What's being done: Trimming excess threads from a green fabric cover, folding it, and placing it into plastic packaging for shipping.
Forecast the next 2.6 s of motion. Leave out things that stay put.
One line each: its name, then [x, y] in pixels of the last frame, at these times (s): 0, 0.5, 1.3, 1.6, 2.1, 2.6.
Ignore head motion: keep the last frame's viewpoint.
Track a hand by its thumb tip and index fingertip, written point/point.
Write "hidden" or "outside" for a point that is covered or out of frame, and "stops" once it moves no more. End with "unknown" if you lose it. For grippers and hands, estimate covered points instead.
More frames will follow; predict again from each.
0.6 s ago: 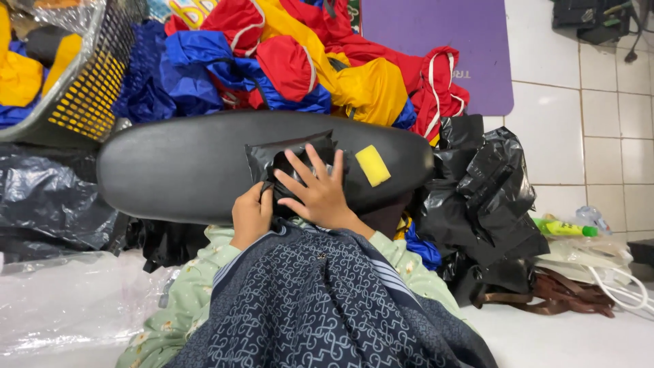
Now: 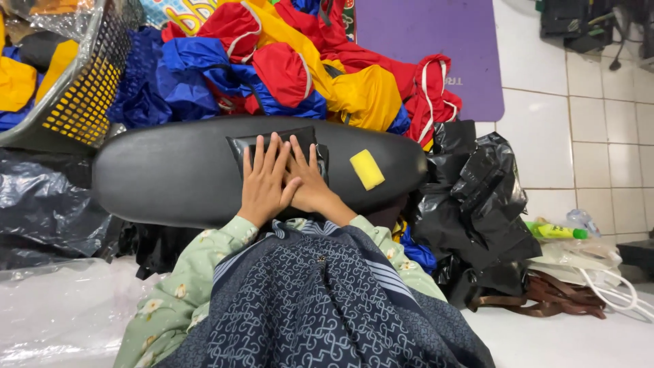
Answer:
black plastic package: [279, 164] [278, 164] [278, 156] [275, 159] [274, 148] [273, 172]
left hand: [302, 176]/[288, 143] [297, 174]/[282, 141] [201, 148]/[232, 121] [186, 147]/[224, 122] [165, 156]/[206, 125] [250, 160]/[251, 143]
right hand: [272, 188]/[264, 156] [268, 188]/[263, 154] [265, 205]/[258, 140] [260, 199]/[262, 145] [288, 167]/[286, 153] [282, 169]/[296, 135]

